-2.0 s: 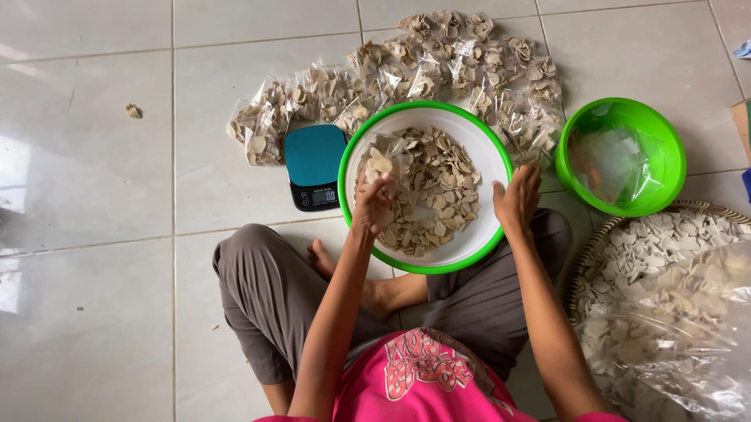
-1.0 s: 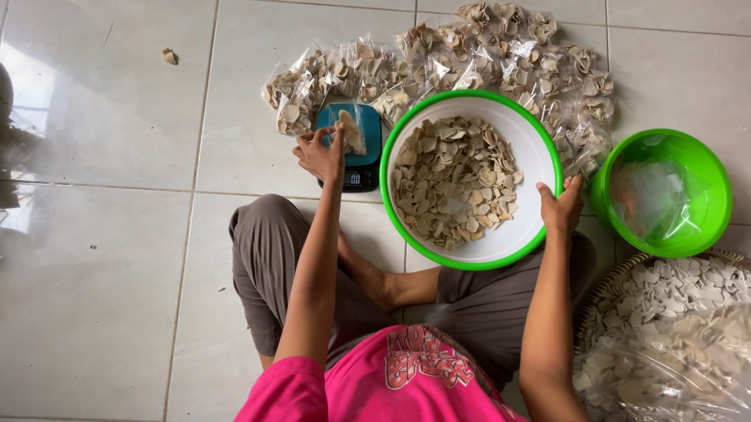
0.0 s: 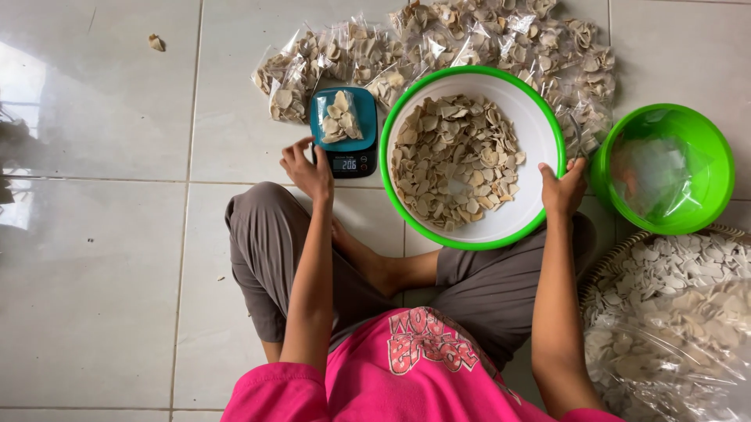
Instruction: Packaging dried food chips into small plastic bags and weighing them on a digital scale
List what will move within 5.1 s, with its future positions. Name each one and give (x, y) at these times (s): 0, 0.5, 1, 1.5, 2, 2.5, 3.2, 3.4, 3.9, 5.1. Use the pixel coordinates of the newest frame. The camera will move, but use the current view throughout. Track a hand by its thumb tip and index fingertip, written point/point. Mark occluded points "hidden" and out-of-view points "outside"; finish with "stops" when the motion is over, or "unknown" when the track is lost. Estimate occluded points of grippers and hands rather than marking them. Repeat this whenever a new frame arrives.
small clear plastic bag of chips: (339, 117) (343, 110) (347, 108) (430, 121) (447, 150) (449, 148) (447, 157) (451, 151) (360, 117) (341, 127)
metal spoon: (575, 134) (522, 165) (469, 196) (471, 211) (492, 169) (502, 131) (484, 185) (482, 185) stops
left hand: (317, 148)/(312, 141) (350, 130)/(325, 118) (364, 124)/(338, 116) (446, 147)/(434, 111) (451, 173)/(455, 133) (461, 177)/(458, 142) (457, 154)/(456, 158) (458, 153)/(463, 140) (359, 108)/(352, 96) (301, 114)/(292, 97)
right hand: (544, 165)/(568, 164) (572, 172)/(564, 163) (485, 201)/(477, 197) (474, 217)/(462, 216) (519, 175)/(503, 170) (520, 152)/(511, 138) (497, 199)/(492, 190) stops

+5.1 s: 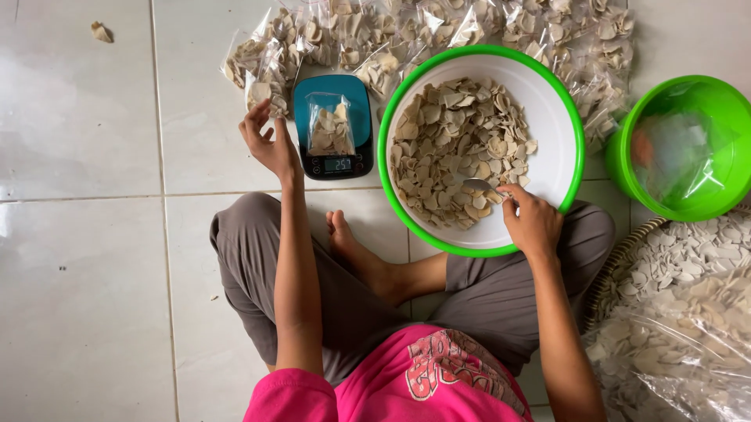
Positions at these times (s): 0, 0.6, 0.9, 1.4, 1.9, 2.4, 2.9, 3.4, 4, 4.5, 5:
small clear plastic bag of chips: (330, 127) (330, 127) (330, 127) (330, 127) (330, 127) (330, 127) (330, 127) (331, 127) (332, 127) (367, 101) (419, 110)
metal spoon: (488, 189) (488, 187) (489, 187) (493, 186) (518, 184) (510, 184) (500, 197) (479, 194) (467, 200) (466, 199) (482, 170)
left hand: (282, 121)/(269, 103) (280, 125)/(270, 112) (293, 128)/(285, 116) (310, 128)/(302, 119) (314, 121)/(305, 117) (300, 118)/(297, 116) (307, 119)/(303, 116) (341, 139)/(306, 121) (342, 148)/(320, 135) (380, 122)/(370, 102) (435, 132)/(422, 104)
right hand: (509, 200)/(501, 191) (508, 200)/(500, 190) (509, 200)/(501, 191) (512, 203)/(505, 193) (527, 198)/(525, 192) (527, 204)/(523, 194) (518, 197)/(508, 193) (502, 194)/(489, 191) (488, 194)/(476, 192) (482, 190)/(473, 194) (499, 166)/(490, 166)

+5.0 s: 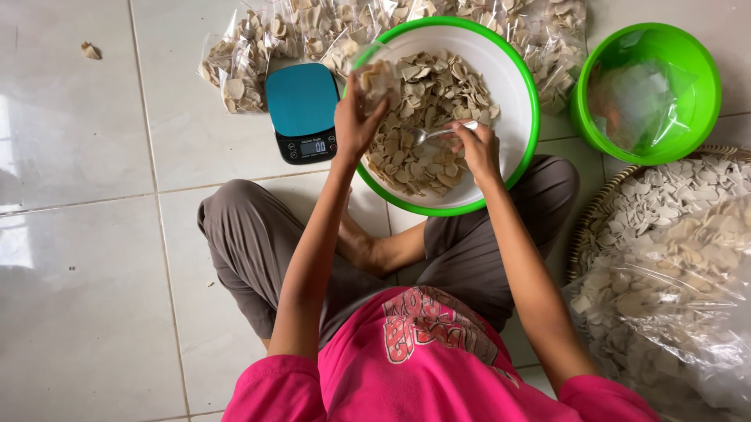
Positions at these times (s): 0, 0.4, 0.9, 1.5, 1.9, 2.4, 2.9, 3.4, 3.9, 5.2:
small clear plastic bag of chips: (377, 82) (386, 91) (389, 91) (387, 93) (388, 94) (388, 93) (387, 93) (391, 95) (396, 94) (301, 95)
metal spoon: (441, 131) (433, 135) (432, 130) (433, 133) (430, 132) (427, 132) (437, 132) (474, 63) (469, 72) (450, 164)
left hand: (389, 97)/(373, 71) (402, 104)/(386, 80) (404, 106)/(386, 80) (408, 112)/(381, 79) (409, 112)/(381, 80) (403, 107)/(388, 81) (403, 106)/(384, 81) (406, 114)/(377, 80) (407, 114)/(378, 85) (289, 87)/(287, 77)
right hand: (455, 124)/(449, 127) (447, 121)/(444, 126) (442, 119)/(439, 125) (443, 124)/(437, 126) (442, 120)/(439, 122) (436, 123)/(433, 127) (451, 121)/(446, 123) (496, 53)/(483, 59) (499, 75)/(483, 73) (463, 160)/(458, 161)

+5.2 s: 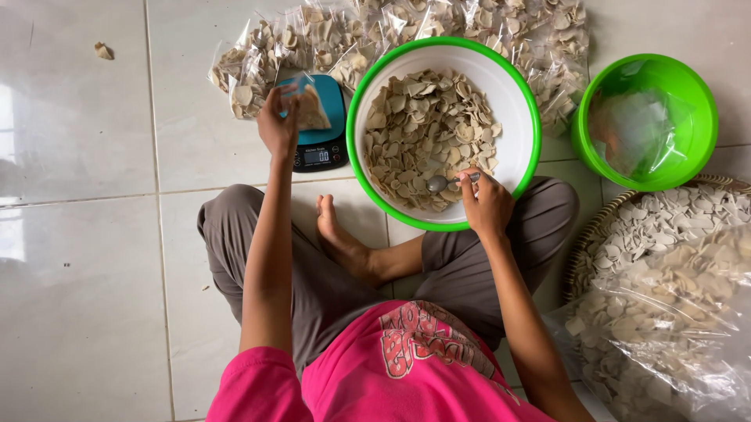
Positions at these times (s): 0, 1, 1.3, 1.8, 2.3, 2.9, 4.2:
left hand: (296, 97)/(295, 87) (282, 147)/(282, 132) (283, 150)/(282, 137) (284, 155)/(284, 141) (284, 156)/(283, 143) stops

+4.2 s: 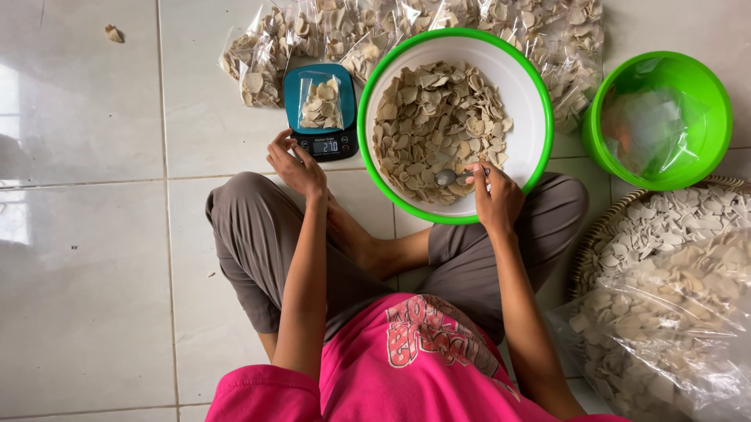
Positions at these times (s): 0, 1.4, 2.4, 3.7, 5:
small clear plastic bag of chips: (320, 102) (320, 102) (323, 98) (417, 110) (418, 106)
metal spoon: (460, 176) (439, 134) (471, 141) (502, 117) (464, 143)
left hand: (293, 148)/(290, 135) (292, 146)/(288, 133) (330, 109)/(307, 102) (439, 124)/(419, 111) (434, 128)/(419, 87)
right hand: (477, 168)/(467, 171) (473, 134)/(457, 131) (514, 135)/(491, 137) (538, 119)/(516, 120) (500, 133)/(480, 137)

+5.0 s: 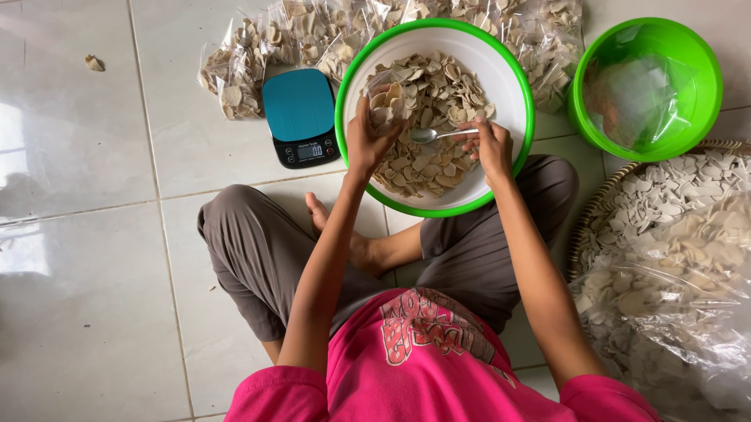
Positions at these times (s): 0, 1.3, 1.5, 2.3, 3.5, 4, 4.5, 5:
small clear plastic bag of chips: (388, 103) (344, 91) (292, 83) (300, 105) (304, 104) (297, 56) (396, 101) (396, 104)
metal spoon: (444, 134) (435, 137) (435, 133) (436, 138) (437, 138) (440, 131) (467, 71) (465, 87)
left hand: (408, 123)/(387, 83) (358, 92)/(334, 76) (304, 82)/(281, 74) (296, 107)/(262, 94) (316, 108)/(286, 103) (314, 70)/(283, 55) (416, 115)/(395, 92) (420, 117)/(388, 105)
right hand: (478, 120)/(459, 127) (452, 130)/(442, 130) (463, 124)/(449, 128) (465, 123)/(447, 130) (464, 123)/(446, 131) (470, 120)/(451, 126) (514, 74)/(486, 73) (504, 107)/(484, 97)

